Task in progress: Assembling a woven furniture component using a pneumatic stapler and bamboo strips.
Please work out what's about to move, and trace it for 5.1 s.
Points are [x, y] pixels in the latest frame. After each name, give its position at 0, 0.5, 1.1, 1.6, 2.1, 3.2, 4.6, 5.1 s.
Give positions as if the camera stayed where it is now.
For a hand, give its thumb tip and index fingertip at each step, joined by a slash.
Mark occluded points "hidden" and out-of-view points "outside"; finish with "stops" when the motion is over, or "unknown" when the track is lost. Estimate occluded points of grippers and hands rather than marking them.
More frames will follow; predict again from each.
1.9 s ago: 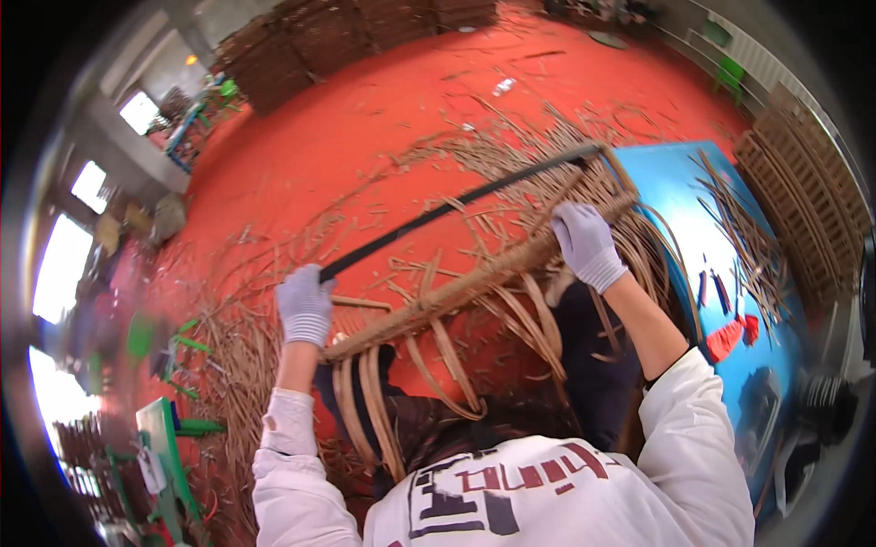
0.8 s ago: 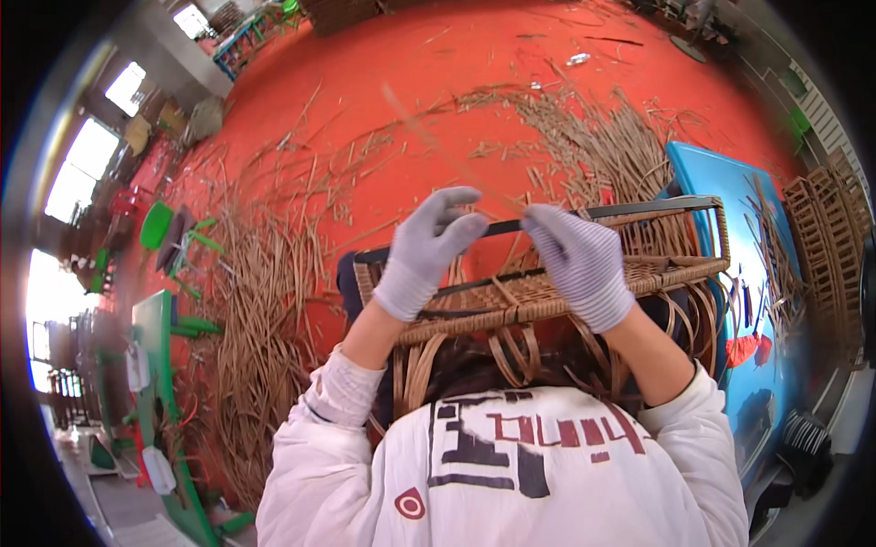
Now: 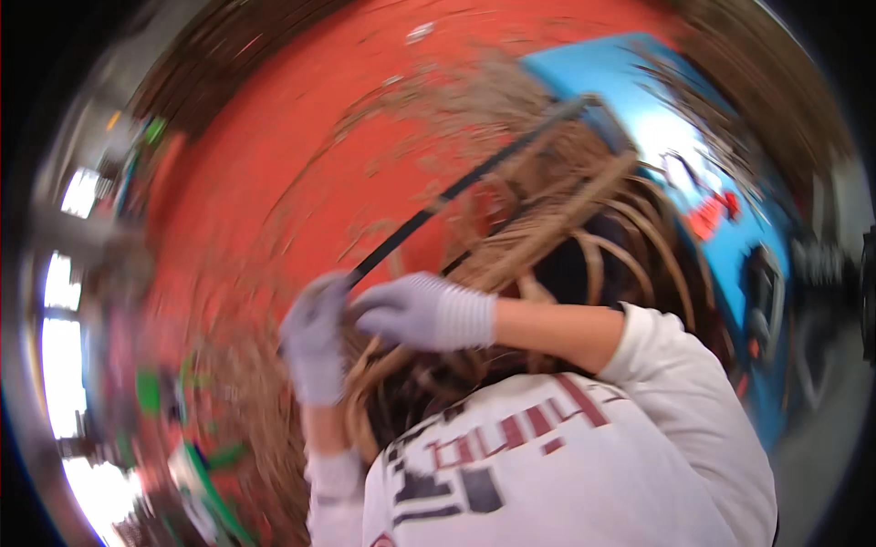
woven wicker basket frame with black rim: [500, 239] [500, 239] [500, 239] [500, 239] [470, 272] [476, 272] [446, 295] [439, 304]
flat brown bamboo strip: hidden hidden [230, 272] [247, 292] [250, 277] [239, 261] [231, 245] [228, 247]
grey pneumatic stapler: [761, 294] [761, 294] [707, 254] [501, 163] [245, 400] [253, 419] [260, 408] [271, 399]
left hand: [336, 295]/[343, 283] [253, 295]/[254, 280] [251, 307]/[249, 297] [277, 311]/[276, 305] [284, 307]/[277, 298] [278, 307]/[271, 301] stops
right hand: [355, 316]/[358, 313] [730, 219]/[740, 217] [779, 258]/[788, 252] [633, 125]/[619, 139] [331, 336]/[349, 318] [277, 380]/[316, 367] [283, 381]/[318, 371] [290, 382]/[321, 373]

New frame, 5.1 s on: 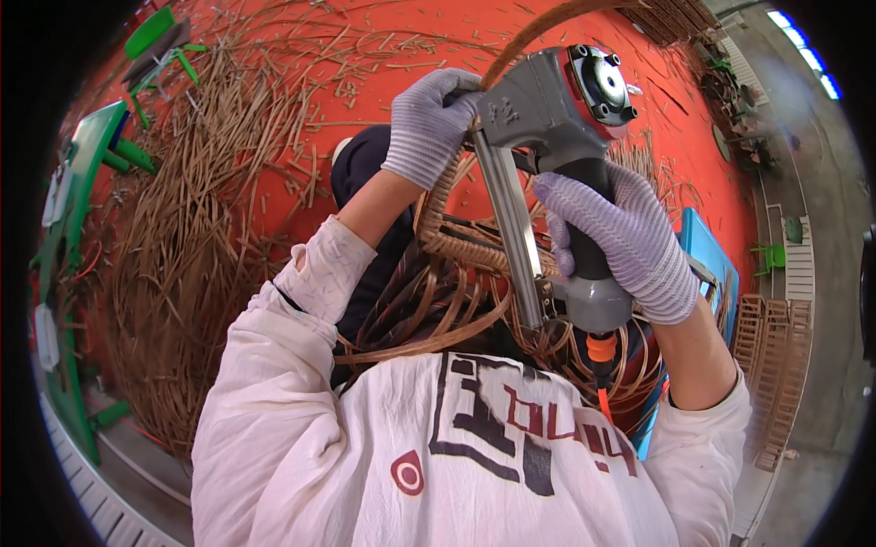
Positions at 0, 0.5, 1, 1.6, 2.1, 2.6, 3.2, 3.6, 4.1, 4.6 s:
woven wicker basket frame with black rim: [547, 257] [542, 256] [572, 256] [607, 277] [605, 273] [603, 267] [580, 255] [560, 283] [575, 271] [579, 265]
flat brown bamboo strip: [541, 25] [502, 34] [496, 55] [470, 114] [478, 96] [471, 219] [457, 222] [487, 126] [463, 136] [557, 88]
grey pneumatic stapler: [558, 171] [552, 172] [746, 308] [675, 405] stops
left hand: [479, 93]/[481, 86] [481, 92]/[481, 83] [482, 109]/[471, 83] [459, 159]/[471, 117] [464, 164]/[483, 137] [494, 171]/[499, 134] [468, 214]/[489, 184] [468, 166]/[477, 203] [446, 182]/[458, 212] [538, 96]/[524, 133]
right hand: [544, 180]/[542, 207] [537, 182]/[541, 209] [757, 320]/[744, 314] [670, 406]/[674, 411] [721, 360]/[727, 355] [489, 227]/[487, 215] [473, 237]/[467, 244] [484, 197]/[502, 165] [479, 185]/[501, 175] [483, 176]/[497, 172]

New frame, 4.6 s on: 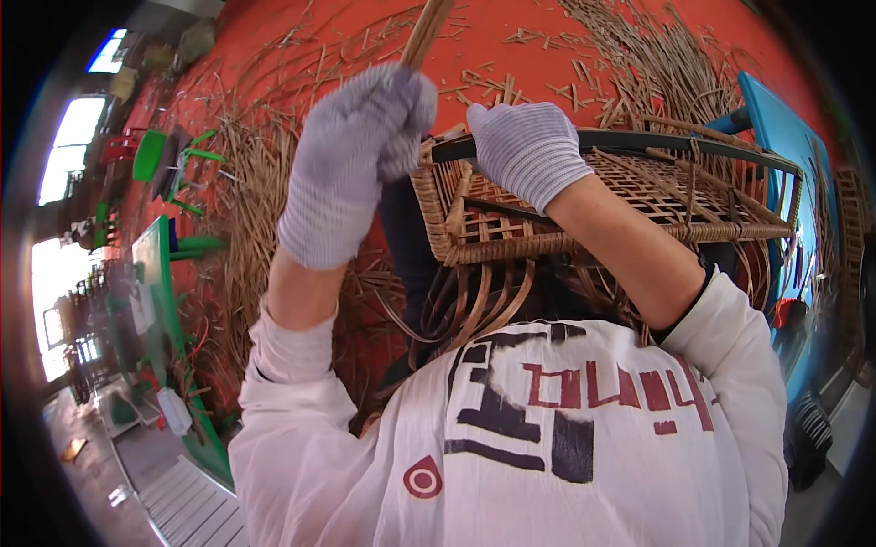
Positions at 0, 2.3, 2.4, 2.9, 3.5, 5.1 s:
woven wicker basket frame with black rim: [616, 194] [614, 195] [615, 197] [616, 197] [615, 195] [590, 199]
flat brown bamboo strip: [422, 41] [406, 89] [410, 90] [418, 90] [444, 198] [433, 74]
left hand: [402, 68]/[428, 106] [426, 132]/[440, 91] [423, 134]/[445, 94] [423, 135]/[447, 100] [428, 135]/[437, 112] [457, 150]/[434, 118]
right hand: [473, 140]/[490, 127] [462, 143]/[441, 117] [479, 185]/[464, 156] [438, 161]/[450, 161] [454, 159]/[464, 189] [422, 100]/[447, 102]

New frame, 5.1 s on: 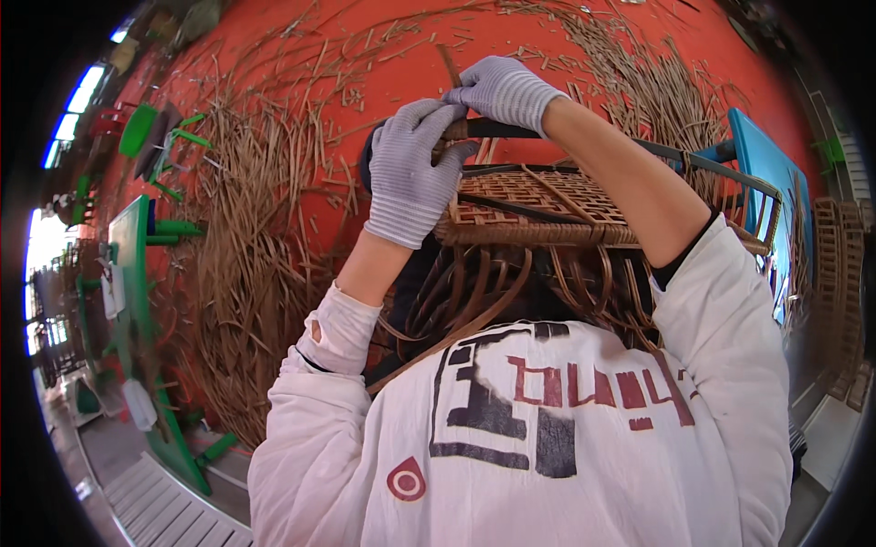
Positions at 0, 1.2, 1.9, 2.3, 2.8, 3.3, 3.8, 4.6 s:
woven wicker basket frame with black rim: [595, 205] [615, 209] [617, 213] [619, 216] [604, 236] [601, 223] [603, 226] [614, 240]
flat brown bamboo strip: [453, 75] [456, 157] [477, 179] [482, 175] [474, 149] [485, 143] [473, 155] [478, 151]
left hand: [471, 149]/[454, 115] [471, 140]/[475, 121] [467, 170]/[481, 137] [472, 171]/[484, 151] [490, 171]/[477, 147] [492, 176]/[469, 140] [484, 174]/[484, 145] [485, 168]/[482, 138]
right hand: [440, 98]/[461, 104] [448, 177]/[452, 190] [476, 190]/[478, 217] [496, 191]/[486, 216] [488, 137]/[481, 125] [477, 105]/[476, 112] [470, 120]/[479, 128] [514, 148]/[525, 141]

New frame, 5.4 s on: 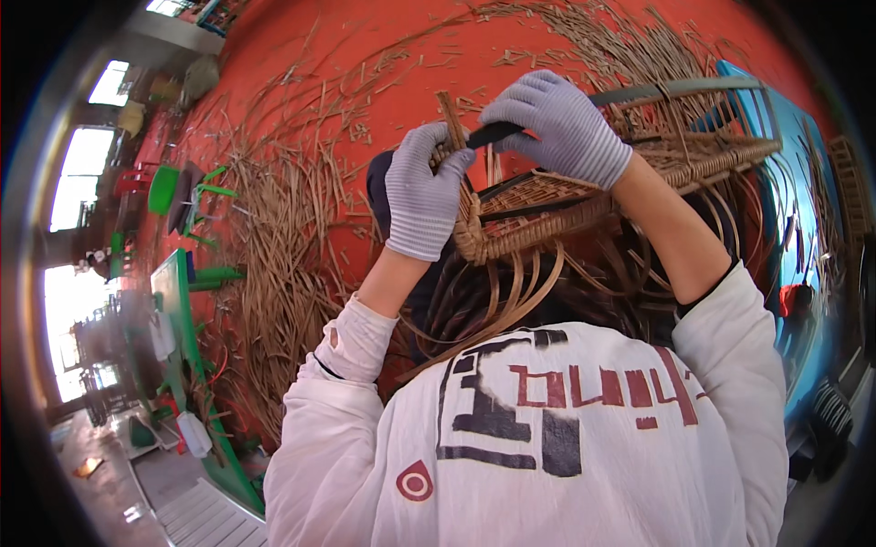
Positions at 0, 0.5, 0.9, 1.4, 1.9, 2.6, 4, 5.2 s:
woven wicker basket frame with black rim: [595, 198] [600, 110] [592, 101] [568, 78] [584, 94] [610, 115] [604, 123] [601, 91]
flat brown bamboo strip: [453, 126] [395, 50] [377, 38] hidden hidden [433, 32] [438, 33] hidden
grey pneumatic stapler: [800, 317] [800, 317] [800, 317] [810, 346] [814, 329] [745, 59] hidden [819, 239]
left hand: [466, 154]/[454, 140] [411, 61]/[405, 68] [390, 52]/[384, 58] [350, 47]/[351, 50] [385, 53]/[381, 52] [440, 33]/[437, 51] [446, 28]/[444, 52] [390, 44]/[400, 48]
right hand: [500, 140]/[489, 116] [790, 191]/[795, 180] [802, 329]/[806, 321] [801, 344]/[806, 346] [804, 336]/[820, 325] [778, 80]/[773, 104] unknown

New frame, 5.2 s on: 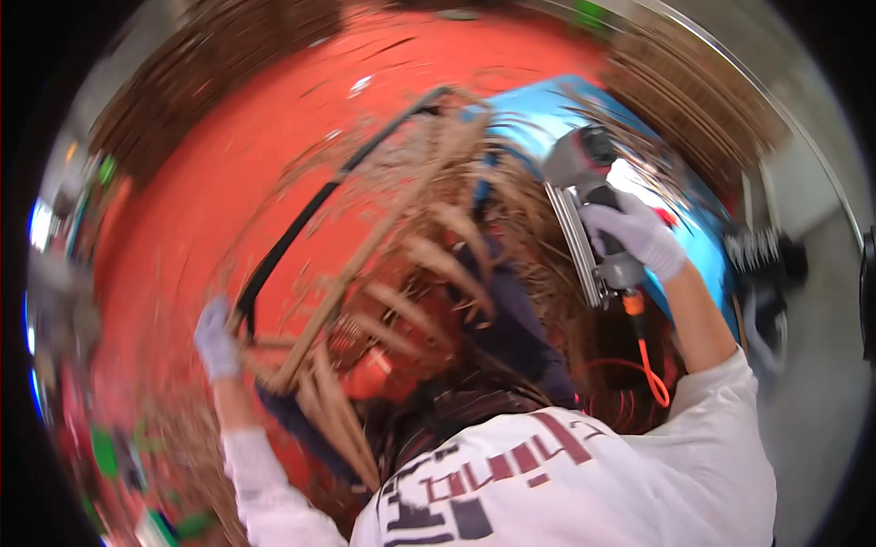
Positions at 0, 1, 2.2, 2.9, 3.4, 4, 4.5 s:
woven wicker basket frame with black rim: [376, 246] [377, 246] [362, 273] [364, 276] [364, 276] [371, 270] [366, 261]
grey pneumatic stapler: [595, 212] [690, 252] hidden hidden hidden hidden hidden
pink-handled cutters: hidden [606, 196] [277, 273] [277, 278] [274, 273] hidden hidden
left hand: [219, 300]/[228, 298] [215, 298]/[210, 298] [215, 287]/[212, 288] [215, 289]/[213, 290] [211, 289]/[208, 290] [231, 301]/[239, 296] [224, 294]/[239, 291]
right hand: [590, 211]/[590, 216] [595, 198]/[597, 195] [299, 267]/[265, 258] [287, 277]/[264, 264] [280, 276]/[260, 251] [598, 148]/[617, 133] [318, 355]/[295, 357]

